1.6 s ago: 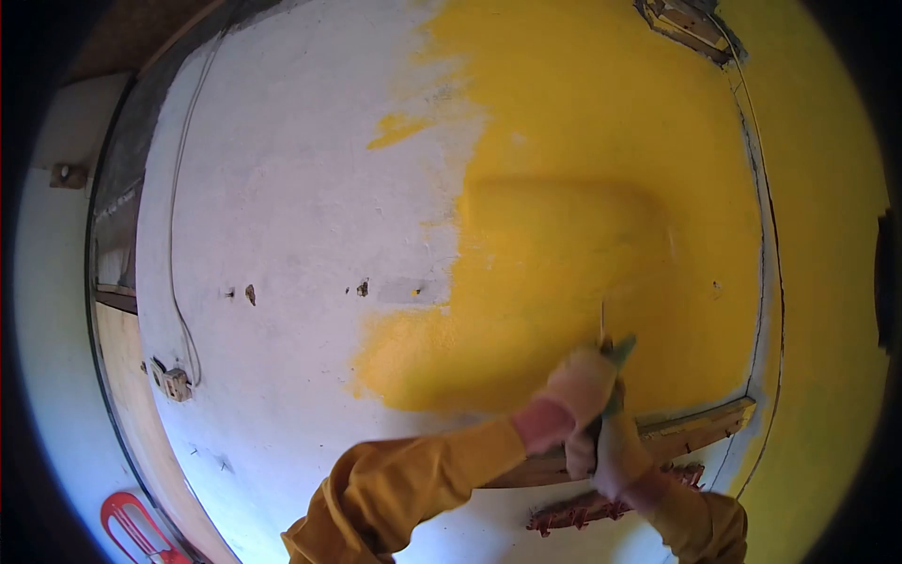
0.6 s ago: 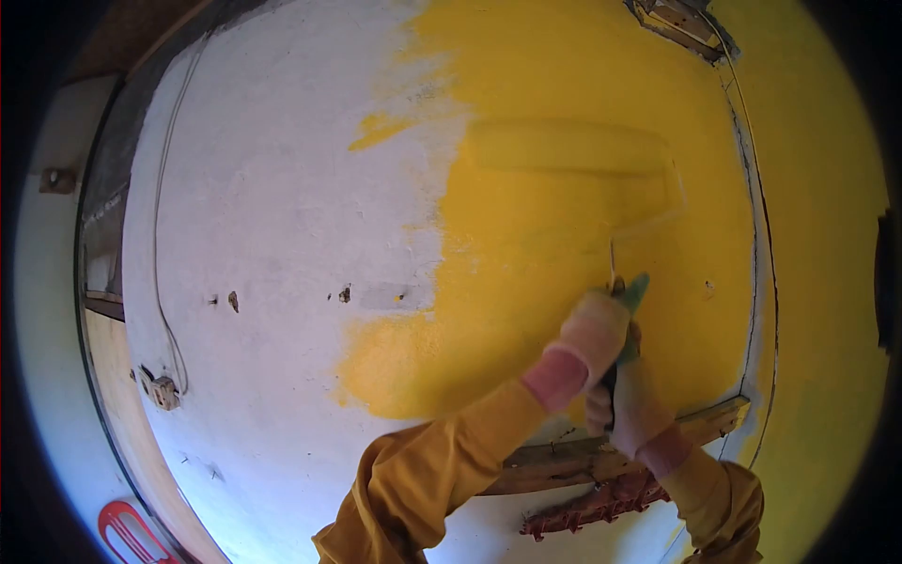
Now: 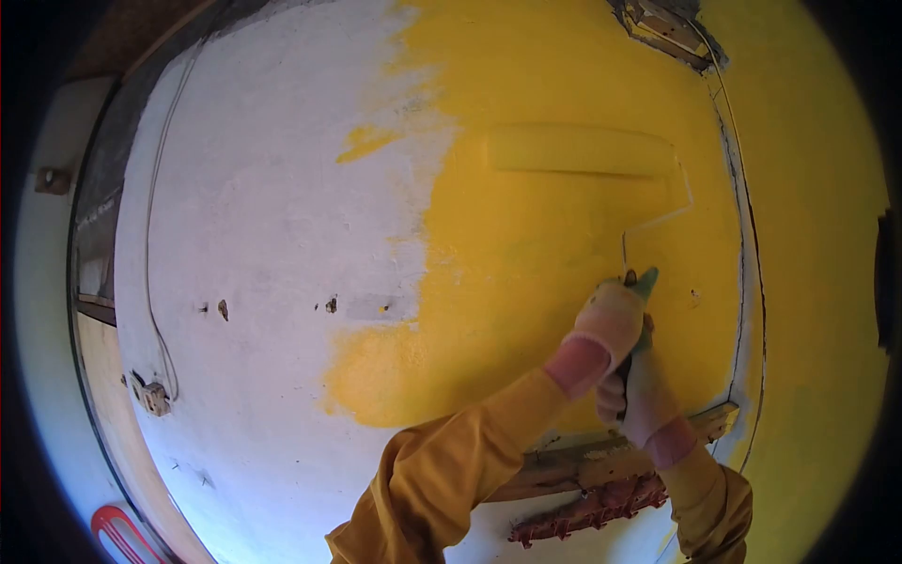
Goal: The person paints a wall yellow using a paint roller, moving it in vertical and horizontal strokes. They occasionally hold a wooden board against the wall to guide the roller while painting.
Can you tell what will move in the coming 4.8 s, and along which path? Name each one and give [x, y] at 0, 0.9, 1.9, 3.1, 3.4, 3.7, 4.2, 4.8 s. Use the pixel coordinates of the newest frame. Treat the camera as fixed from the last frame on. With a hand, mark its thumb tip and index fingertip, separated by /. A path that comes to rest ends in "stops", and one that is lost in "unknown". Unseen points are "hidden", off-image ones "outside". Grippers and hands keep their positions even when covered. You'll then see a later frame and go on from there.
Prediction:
yellow paint roller: [581, 151] [563, 106] [572, 125] [573, 244] [569, 256] [568, 239] [567, 246] [565, 277]
left hand: [631, 312]/[637, 273] [627, 251]/[626, 250] [635, 237]/[615, 249] [615, 388]/[607, 380] [609, 394]/[599, 403] [598, 394]/[587, 392] [616, 399]/[601, 420] [623, 391]/[612, 426]
right hand: [639, 318]/[619, 368] [634, 260]/[618, 312] [625, 254]/[612, 298] [606, 403]/[565, 445] [598, 413]/[561, 452] [602, 402]/[565, 443] [597, 422]/[568, 458] [591, 461]/[584, 482]

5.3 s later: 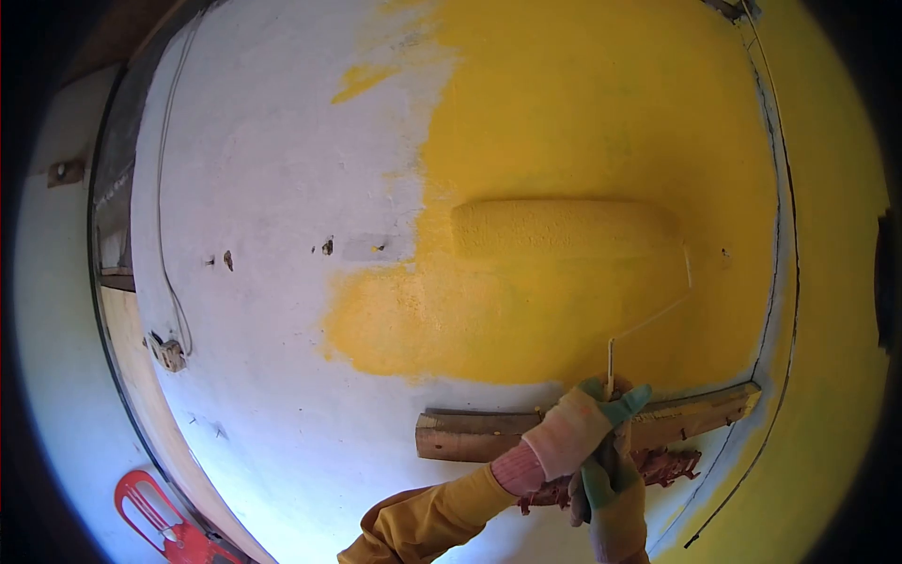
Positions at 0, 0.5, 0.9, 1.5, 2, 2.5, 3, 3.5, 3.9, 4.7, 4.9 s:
yellow paint roller: [567, 230] [557, 192] [553, 207] [538, 165] [533, 212] [530, 224] [526, 262] [512, 294] [493, 282] [521, 220] [520, 187]
left hand: [640, 389]/[628, 405] [629, 350]/[620, 390] [620, 358]/[592, 391] [614, 328]/[593, 360] [596, 353]/[577, 390] [549, 353]/[564, 402] [561, 479]/[566, 485] [562, 509]/[559, 504] [551, 499]/[547, 487] [579, 448]/[573, 438] [580, 443]/[576, 435]
right hand: [582, 462]/[577, 471] [598, 456]/[574, 460] [572, 435]/[552, 467] [575, 401]/[561, 437] [552, 431]/[541, 456] [590, 355]/[549, 364] [587, 347]/[561, 366] [577, 367]/[593, 375] [561, 334]/[580, 350] [587, 273]/[607, 301] [591, 277]/[609, 299]

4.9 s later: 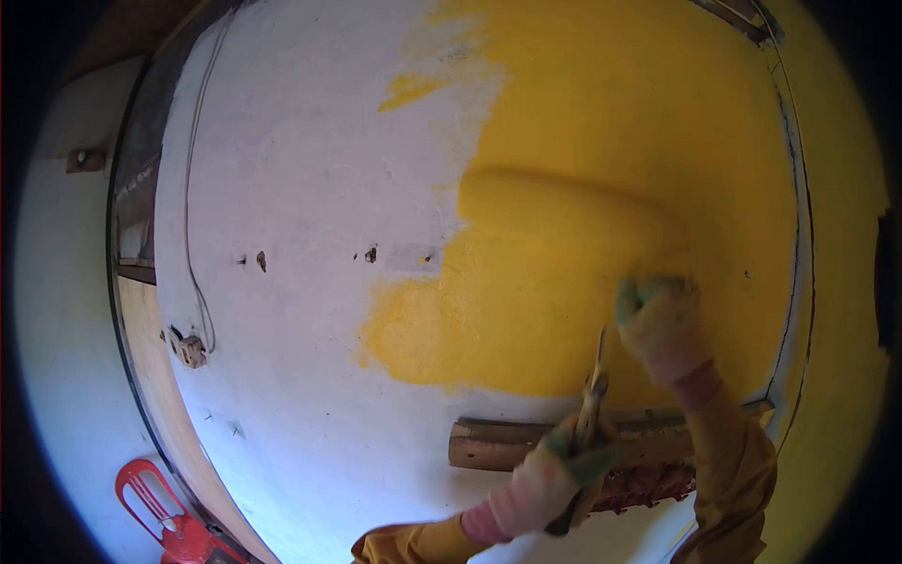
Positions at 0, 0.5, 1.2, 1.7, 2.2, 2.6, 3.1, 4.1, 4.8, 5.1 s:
yellow paint roller: [568, 207] [565, 255] [566, 222] [618, 177] [624, 170] [619, 189] [590, 220] [637, 256] [604, 264] [585, 329]
left hand: [615, 453]/[610, 445] [625, 469]/[617, 468] [621, 457]/[611, 456] [651, 420]/[642, 416] [659, 406]/[652, 402] [649, 418]/[643, 418] [625, 439]/[622, 430] [658, 481]/[648, 479] [642, 454]/[636, 447] [621, 504]/[622, 487]
right hand: [629, 296]/[643, 317] [628, 309]/[644, 322] [624, 302]/[641, 311] [676, 266]/[682, 266] [671, 266]/[680, 272] [661, 276]/[671, 290] [642, 278]/[654, 287] [682, 349]/[692, 348] [631, 515]/[659, 472] [585, 548]/[611, 505]

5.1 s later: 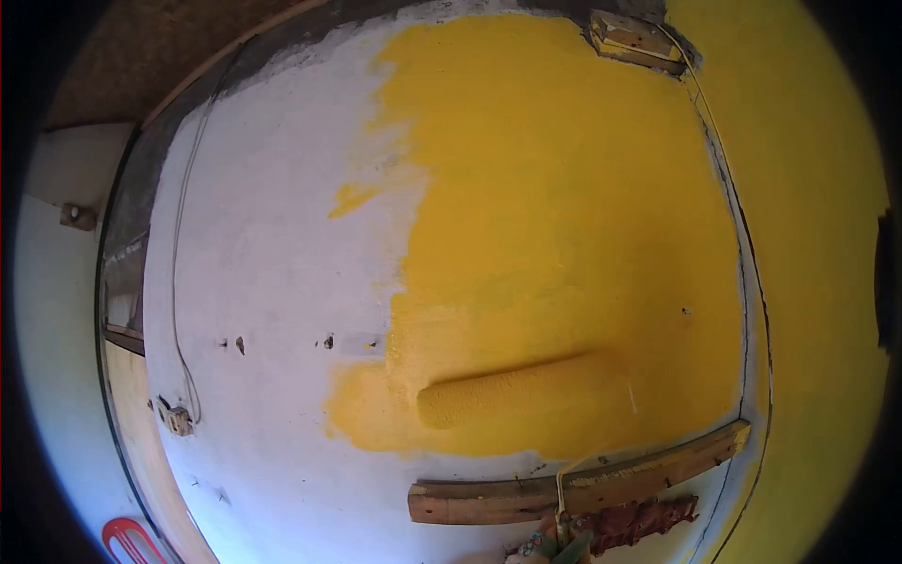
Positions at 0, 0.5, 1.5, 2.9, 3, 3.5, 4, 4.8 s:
yellow paint roller: [521, 392] [486, 198] [519, 140] [446, 90] [466, 146] [522, 454] [471, 274] [409, 43]
left hand: [579, 543]/[579, 528] [557, 319]/[573, 337] [601, 227]/[589, 238] [357, 544]/[358, 532] outside/[373, 553] outside outside/[396, 562] [365, 524]/[351, 508]
right hand: outside/[572, 546] [542, 390]/[557, 345] [571, 294]/[584, 246] [531, 173]/[532, 153] [552, 302]/[561, 266] outside [539, 465]/[549, 426] [463, 82]/[461, 75]

